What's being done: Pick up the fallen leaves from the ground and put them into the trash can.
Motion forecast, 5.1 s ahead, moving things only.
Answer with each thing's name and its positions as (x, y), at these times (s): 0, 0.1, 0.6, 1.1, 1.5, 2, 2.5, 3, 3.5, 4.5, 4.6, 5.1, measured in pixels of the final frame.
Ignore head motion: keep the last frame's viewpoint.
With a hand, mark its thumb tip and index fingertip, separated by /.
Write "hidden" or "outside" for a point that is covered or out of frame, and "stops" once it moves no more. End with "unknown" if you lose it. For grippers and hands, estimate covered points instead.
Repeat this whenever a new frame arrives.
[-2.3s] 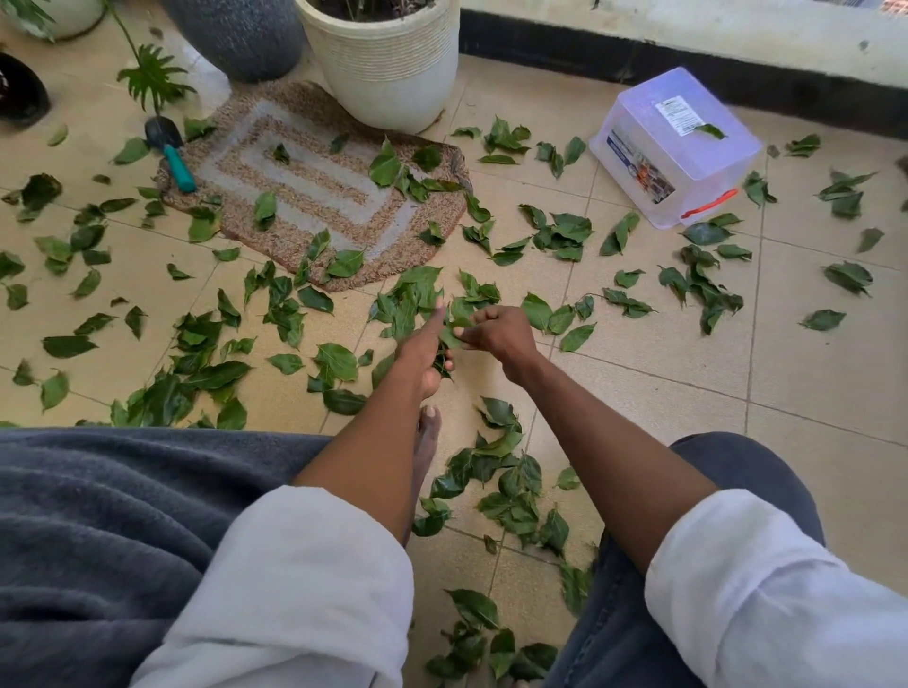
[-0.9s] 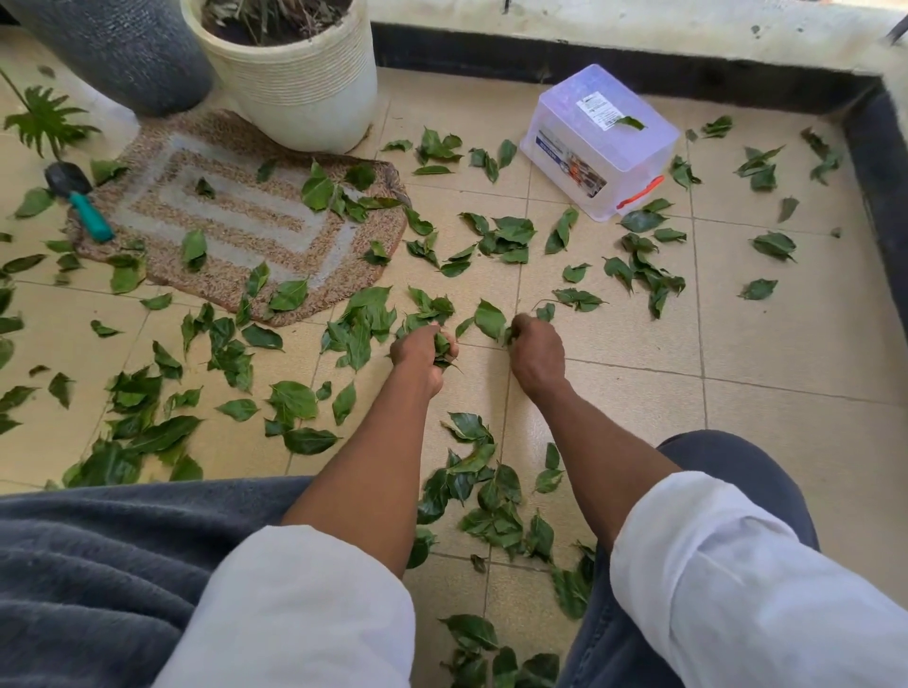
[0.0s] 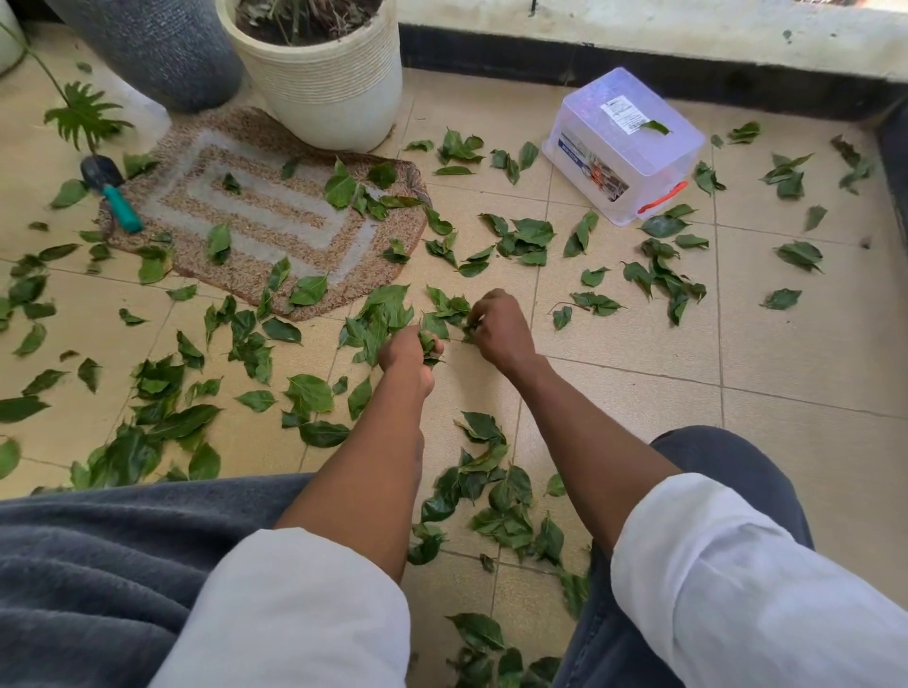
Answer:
bunch of green leaves: (430, 348) (427, 348) (425, 344) (419, 357) (414, 348) (392, 348) (405, 352) (407, 349) (405, 347) (369, 353) stops
left hand: (423, 333)/(427, 331) (419, 335)/(423, 334) (416, 320)/(429, 325) (421, 347)/(420, 343) (416, 334)/(414, 332) (395, 333)/(393, 330) (410, 334)/(410, 329) (416, 335)/(411, 332) (408, 337)/(402, 330) (372, 336)/(365, 334) (372, 336)/(365, 335) (362, 339)/(349, 340)
right hand: (483, 326)/(473, 326) (479, 345)/(471, 347) (441, 343)/(435, 338) (485, 335)/(479, 326) (472, 323)/(468, 323) (441, 338)/(437, 341) (429, 327)/(433, 319) (417, 351)/(419, 341) (457, 348)/(448, 340) (437, 348)/(426, 338) (443, 345)/(432, 343) (411, 335)/(405, 333)

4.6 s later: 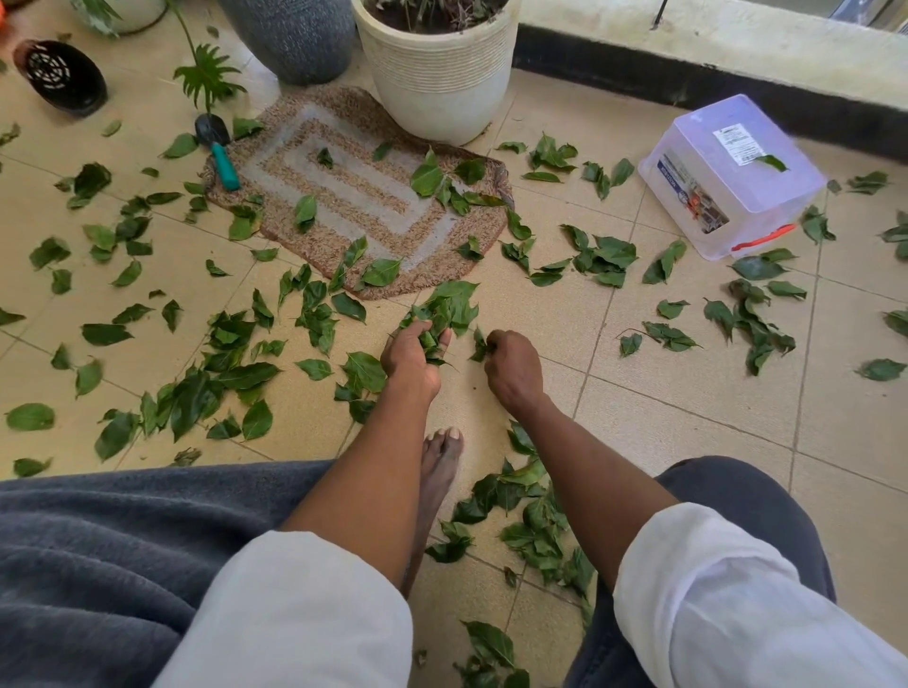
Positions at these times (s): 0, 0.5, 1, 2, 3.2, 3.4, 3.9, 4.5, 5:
bunch of green leaves: (431, 343) (426, 344) (435, 350) (490, 385) (504, 412) (513, 408) (541, 402) (487, 399) (485, 392)
small clump of green leaves: hidden hidden hidden hidden hidden hidden (509, 496) (492, 490) (599, 381)
left hand: (438, 328)/(431, 326) (428, 330)/(413, 328) (443, 331)/(441, 327) (499, 375)/(497, 367) (518, 398)/(512, 389) (531, 397)/(524, 387) (556, 388)/(556, 378) (497, 385)/(491, 378) (497, 376)/(488, 369)
right hand: (504, 350)/(492, 346) (474, 334)/(468, 331) (490, 358)/(477, 360) (525, 431)/(532, 419) (549, 421)/(545, 410) (543, 472)/(533, 461) (560, 398)/(552, 396) (509, 481)/(506, 473) (610, 387)/(611, 388)

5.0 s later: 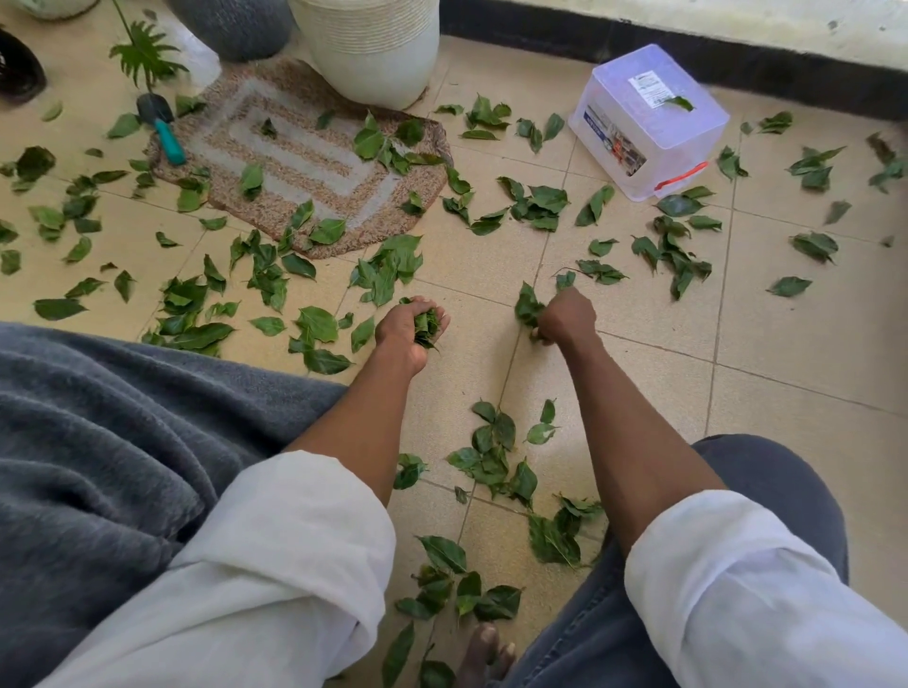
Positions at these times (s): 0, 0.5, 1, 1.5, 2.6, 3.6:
bunch of green leaves: (426, 326) (440, 319) (449, 316) (462, 301) (508, 280) (512, 283)
small clump of green leaves: (529, 308) (514, 314) (496, 331) (529, 305) (600, 254) (560, 276)
left hand: (436, 311)/(426, 304) (450, 302)/(443, 296) (459, 301)/(450, 293) (473, 285)/(463, 277) (522, 266)/(510, 258) (524, 271)/(514, 263)
right hand: (544, 316)/(545, 318) (545, 327)/(547, 323) (504, 342)/(496, 342) (542, 314)/(540, 299) (613, 271)/(607, 267) (571, 286)/(567, 281)

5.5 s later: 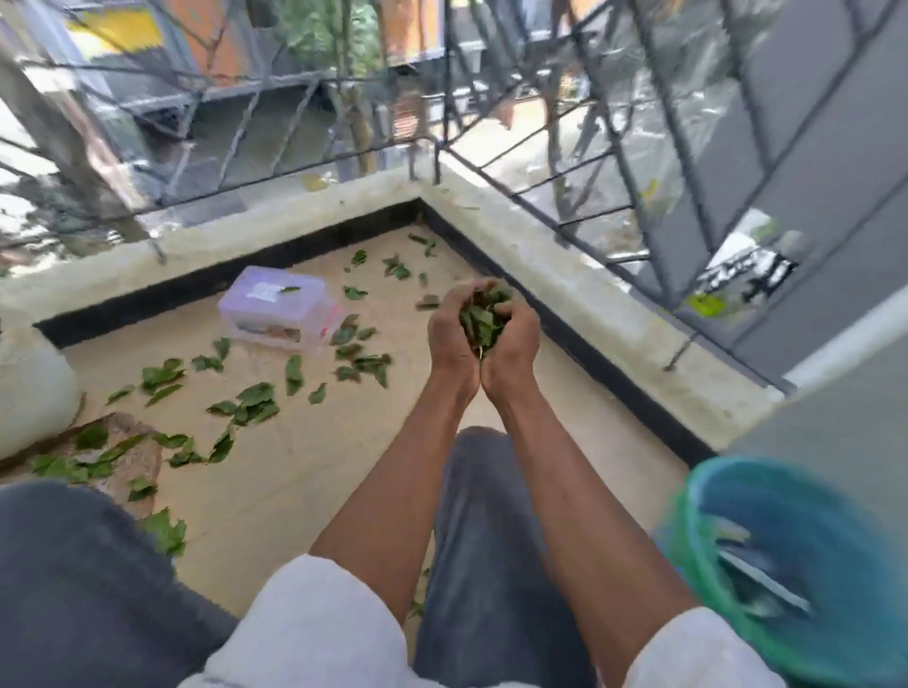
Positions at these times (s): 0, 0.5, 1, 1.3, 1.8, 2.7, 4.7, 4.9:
bunch of green leaves: (484, 318) (640, 462) (794, 604) (794, 604) hidden hidden hidden hidden
handful of green leaves: hidden hidden hidden hidden hidden (273, 399) hidden (230, 452)

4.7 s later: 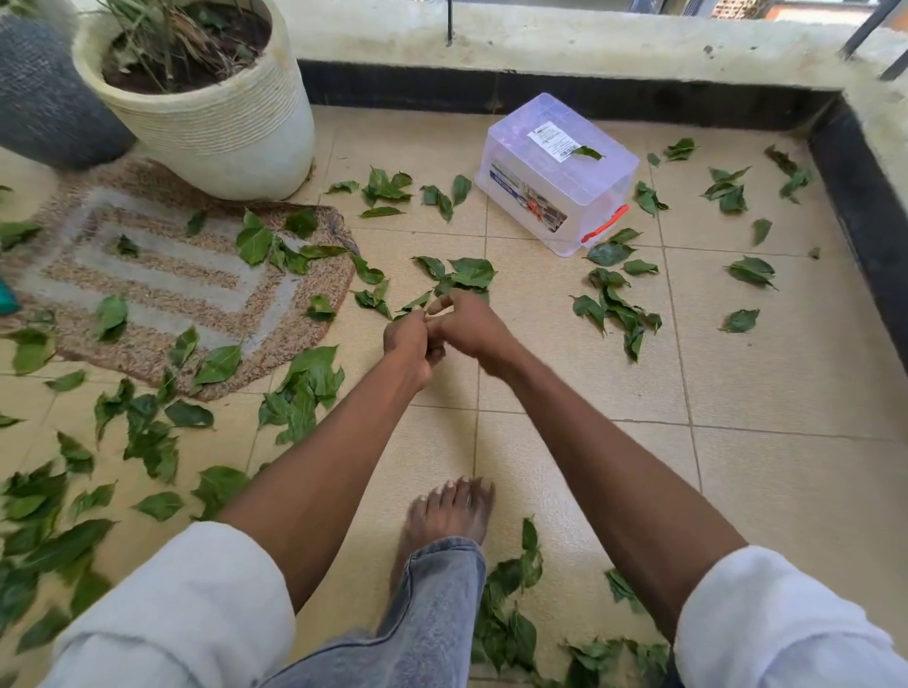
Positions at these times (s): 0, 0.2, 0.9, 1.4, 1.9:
handful of green leaves: hidden (417, 334) (450, 312) (423, 334) (417, 329)
right hand: (430, 338)/(429, 319) (481, 278)/(469, 262) (455, 323)/(452, 318) (509, 314)/(501, 309) (451, 311)/(453, 307)

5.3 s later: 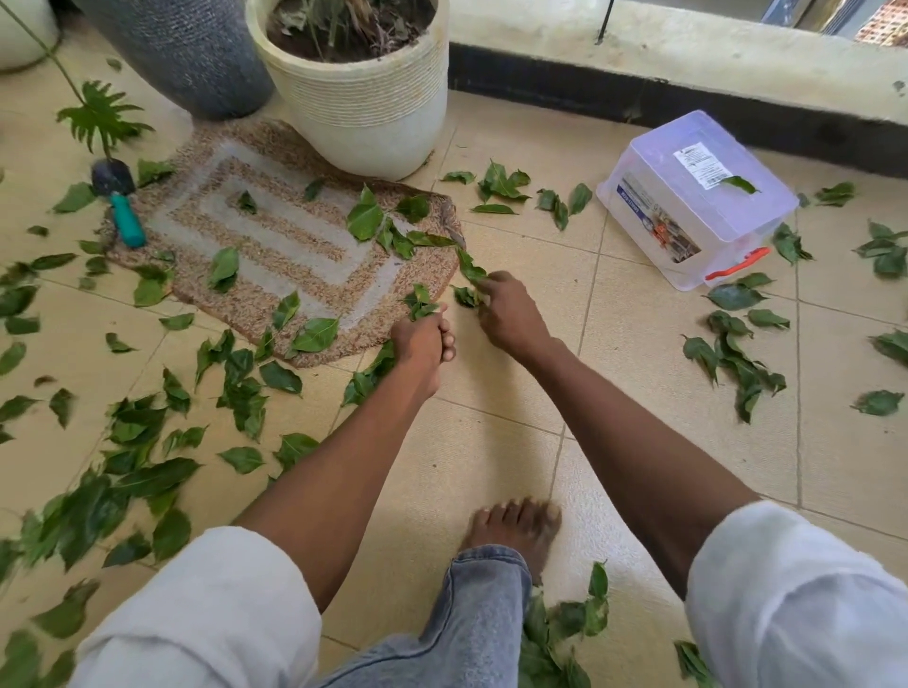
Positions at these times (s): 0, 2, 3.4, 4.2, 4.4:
handful of green leaves: (423, 306) (352, 362) (360, 364) (314, 361) (361, 364)
cluster of green leaves: (369, 376) (390, 381) (391, 403) (386, 355) (375, 365)
left hand: (441, 317)/(447, 316) (342, 350)/(345, 351) (351, 317)/(367, 349) (293, 338)/(337, 354) (337, 329)/(364, 346)
right hand: (483, 306)/(472, 290) (408, 364)/(406, 362) (383, 346)/(383, 345) (383, 338)/(385, 336) (377, 350)/(375, 350)

